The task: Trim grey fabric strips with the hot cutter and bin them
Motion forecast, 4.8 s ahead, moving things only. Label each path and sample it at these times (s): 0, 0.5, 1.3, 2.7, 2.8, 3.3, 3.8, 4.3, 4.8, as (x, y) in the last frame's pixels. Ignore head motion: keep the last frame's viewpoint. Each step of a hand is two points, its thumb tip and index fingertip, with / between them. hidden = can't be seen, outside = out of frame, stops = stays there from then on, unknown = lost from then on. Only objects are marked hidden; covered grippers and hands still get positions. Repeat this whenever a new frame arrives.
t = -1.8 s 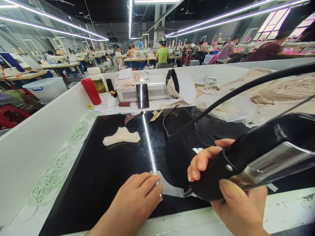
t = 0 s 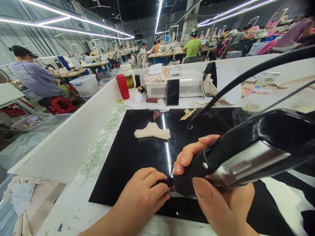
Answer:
black hot cutter: (244, 156) (241, 156) (230, 152) (278, 145) (275, 146) (258, 152) (250, 164) (238, 173) (263, 167)
translucent grey fabric strip: (175, 193) (174, 193) (176, 194) (194, 192) (194, 191) (192, 192) (191, 194) (185, 195) (193, 190)
left hand: (169, 193)/(169, 192) (165, 197)/(168, 192) (165, 200)/(168, 195) (179, 195)/(188, 177) (181, 202)/(191, 178) (185, 216)/(196, 177) (187, 219)/(197, 179) (187, 219)/(197, 180) (184, 210)/(183, 190)
right hand: (195, 170)/(205, 144) (196, 167)/(207, 144) (189, 162)/(200, 145) (230, 151)/(244, 133) (227, 152)/(240, 134) (222, 155)/(234, 136) (224, 167)/(235, 145) (222, 181)/(228, 153) (246, 166)/(255, 140)

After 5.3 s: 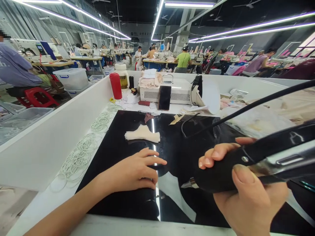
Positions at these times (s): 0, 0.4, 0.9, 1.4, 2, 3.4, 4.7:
black hot cutter: (261, 159) (260, 156) (254, 156) (249, 164) (253, 173) (257, 170) (252, 172)
left hand: (155, 184)/(152, 185) (161, 176)/(163, 172) (177, 226)/(176, 181) (176, 228)/(178, 179) (177, 227)/(176, 179) (170, 190)/(175, 192) (173, 213)/(179, 198)
right hand: (230, 160)/(239, 143) (220, 162)/(230, 144) (211, 161)/(222, 145) (214, 171)/(223, 152) (226, 177)/(231, 157) (232, 166)/(243, 147) (229, 170)/(239, 151)

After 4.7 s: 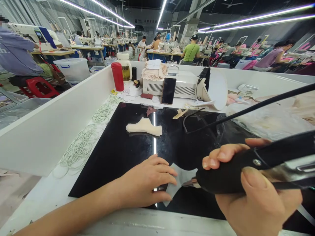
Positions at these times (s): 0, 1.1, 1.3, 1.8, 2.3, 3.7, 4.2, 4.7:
black hot cutter: (263, 165) (277, 176) (286, 163) (289, 169) (302, 168) hidden hidden hidden
translucent grey fabric strip: (177, 180) (178, 180) (180, 180) (180, 180) (181, 180) hidden hidden (158, 147)
left hand: (171, 202)/(178, 189) (176, 210)/(177, 192) (179, 213)/(184, 189) stops
right hand: (239, 163)/(250, 144) (252, 166)/(262, 148) (258, 156)/(279, 143) (257, 163)/(271, 146) (260, 159)/(286, 146) unknown

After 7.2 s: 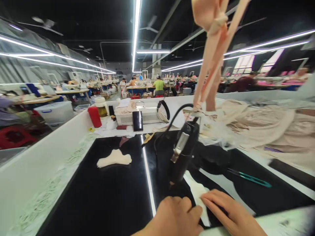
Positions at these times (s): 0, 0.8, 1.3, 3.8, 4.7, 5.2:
translucent grey fabric strip: (198, 193) (197, 193) (199, 197) (145, 220) (138, 208) (135, 207)
left hand: (202, 227)/(195, 216) (195, 224)/(198, 204) (196, 223)/(198, 207) (147, 202)/(146, 202) (134, 195)/(131, 195) (134, 190)/(134, 192)

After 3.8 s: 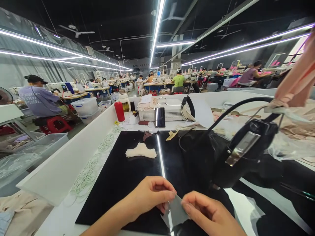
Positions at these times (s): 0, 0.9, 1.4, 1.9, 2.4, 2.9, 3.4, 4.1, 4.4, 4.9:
translucent grey fabric strip: (176, 212) (168, 199) (165, 198) (175, 195) (173, 195) (175, 195) (173, 194) (188, 197) stops
translucent grey fabric strip: (276, 198) (276, 198) (276, 198) (276, 198) (276, 198) (258, 187) (290, 196) (289, 198) (301, 200) outside
left hand: (179, 196)/(175, 196) (163, 187)/(158, 187) (161, 183)/(160, 184) (164, 192)/(169, 192) (159, 193)/(166, 190) (159, 193)/(167, 191) (158, 193)/(164, 189) outside/(264, 230) (283, 229)/(279, 212) (273, 217)/(278, 210)

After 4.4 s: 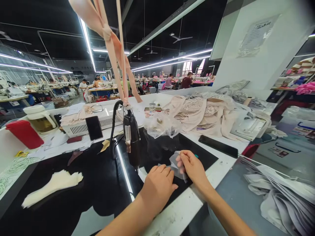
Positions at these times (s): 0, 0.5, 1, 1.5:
translucent grey fabric strip: (177, 164) (194, 159) (169, 204) (165, 212)
left hand: (177, 187)/(174, 177) (171, 183)/(174, 176) (165, 193)/(164, 198) (152, 200)/(141, 208)
right hand: (179, 151)/(178, 155) (195, 150)/(193, 153) (165, 187)/(166, 196) (164, 217)/(165, 210)

